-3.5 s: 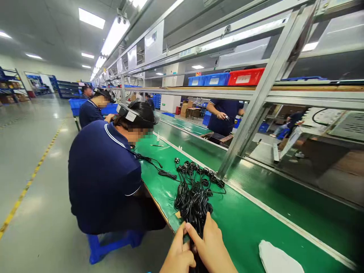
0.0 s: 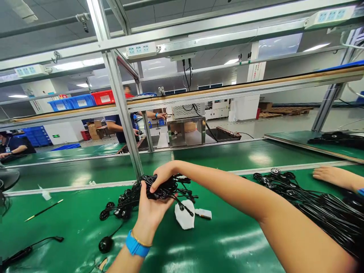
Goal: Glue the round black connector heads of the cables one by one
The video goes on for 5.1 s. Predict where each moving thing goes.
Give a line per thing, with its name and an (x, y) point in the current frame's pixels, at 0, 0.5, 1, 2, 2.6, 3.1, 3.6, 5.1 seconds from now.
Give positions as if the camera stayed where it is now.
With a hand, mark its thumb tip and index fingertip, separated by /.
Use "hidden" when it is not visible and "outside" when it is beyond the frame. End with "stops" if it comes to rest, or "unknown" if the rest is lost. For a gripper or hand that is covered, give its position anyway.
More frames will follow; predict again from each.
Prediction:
bundle of black cables with round heads: (152, 188) (179, 178) (182, 187) (176, 190) (178, 189) stops
left hand: (145, 180)/(158, 180) (176, 169)/(184, 167) unknown
right hand: (151, 193)/(158, 189) (187, 179)/(181, 175) (200, 189)/(183, 178) (202, 188)/(194, 176) (221, 178)/(220, 176) (238, 200)/(238, 201) unknown

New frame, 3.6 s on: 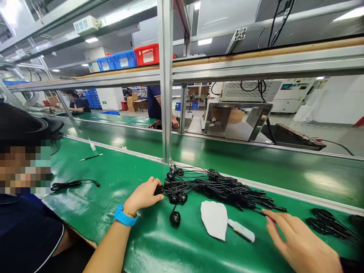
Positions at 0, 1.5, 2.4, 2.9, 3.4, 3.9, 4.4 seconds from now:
single black cable with round head: hidden hidden (186, 248) (188, 256) (189, 264) outside outside
left hand: (161, 196)/(161, 188) (163, 199)/(159, 194) (195, 256)/(206, 246) unknown

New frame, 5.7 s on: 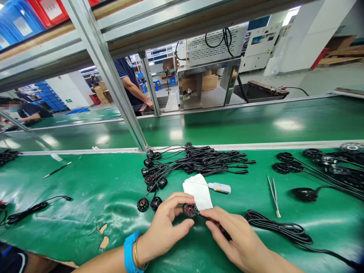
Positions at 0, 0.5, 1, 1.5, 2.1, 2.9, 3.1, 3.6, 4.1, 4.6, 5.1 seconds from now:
single black cable with round head: (190, 210) (193, 213) (192, 212) (197, 215) (198, 217) stops
left hand: (193, 222)/(195, 204) (191, 216)/(198, 202) (188, 210)/(197, 199) (196, 222)/(201, 203) (194, 218)/(203, 206) (193, 213)/(204, 208) (195, 217)/(204, 209) (194, 214)/(205, 209) (194, 213)/(204, 210) (194, 213)/(206, 210) (196, 216)/(205, 208)
right hand: (212, 224)/(201, 214) (217, 232)/(197, 215) (214, 219)/(208, 210) (215, 216)/(214, 219) (216, 218)/(214, 221) (215, 223)/(216, 229) (215, 221)/(218, 231) (215, 224)/(216, 229) (215, 224)/(216, 229) (212, 228)/(215, 233) (214, 228)/(218, 236)

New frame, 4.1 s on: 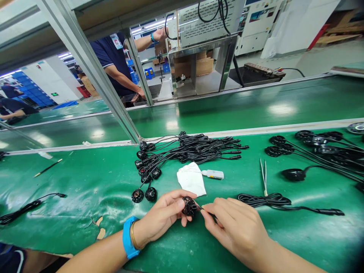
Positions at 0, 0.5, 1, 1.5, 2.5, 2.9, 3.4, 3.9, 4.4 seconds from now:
metal tweezers: (264, 177) (264, 177) (264, 177) (264, 177) (264, 177) (264, 177) (264, 177) (264, 177) (254, 186)
left hand: (186, 201)/(196, 197) (186, 201)/(199, 197) (188, 203)/(197, 196) (189, 203)/(199, 194) (189, 205)/(198, 194) (189, 204)/(198, 194) (195, 211)/(202, 200) (190, 207)/(199, 196) (186, 199)/(193, 190)
right hand: (206, 210)/(207, 215) (203, 214)/(206, 219) (205, 214)/(209, 220) (207, 209)/(214, 220) (206, 210)/(211, 221) (206, 210)/(213, 221) (208, 218)/(204, 217) (205, 213)/(210, 221) (257, 168)/(247, 165)

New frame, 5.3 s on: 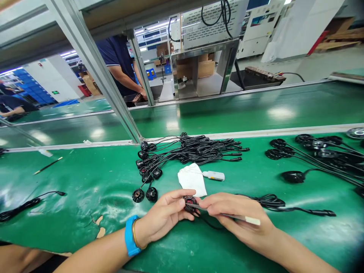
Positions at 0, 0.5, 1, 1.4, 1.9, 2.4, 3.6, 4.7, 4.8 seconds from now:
metal tweezers: (225, 214) (226, 216) (227, 216) (229, 217) (226, 218) (265, 164) (263, 178) stops
left hand: (186, 202)/(195, 192) (191, 207)/(200, 198) (191, 206)/(200, 198) (191, 207)/(200, 198) (193, 209)/(201, 199) (192, 206)/(201, 199) (198, 214)/(197, 197) (190, 202)/(194, 187) (189, 202)/(194, 187)
right hand: (216, 214)/(209, 215) (219, 215)/(211, 216) (218, 216)/(212, 217) (219, 216)/(213, 216) (217, 218)/(211, 219) (255, 173)/(252, 169) (207, 211)/(211, 223) (203, 210)/(198, 205) (205, 210)/(200, 208)

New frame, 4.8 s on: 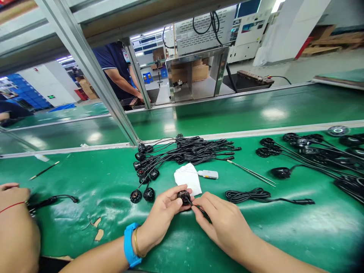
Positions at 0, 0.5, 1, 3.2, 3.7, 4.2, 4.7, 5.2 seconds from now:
single black cable with round head: (184, 198) (184, 200) (184, 200) (183, 210) (182, 210) (181, 210) (179, 203) (177, 198)
small white glue bottle: (209, 174) (209, 174) (209, 174) (209, 175) (208, 174) (207, 172) (209, 176) (224, 178)
left hand: (184, 199)/(188, 186) (186, 201)/(189, 188) (185, 202)/(189, 188) (189, 224)/(185, 203) unknown
right hand: (198, 206)/(194, 204) (198, 205)/(196, 207) (196, 206)/(192, 206) (209, 179)/(206, 171) unknown

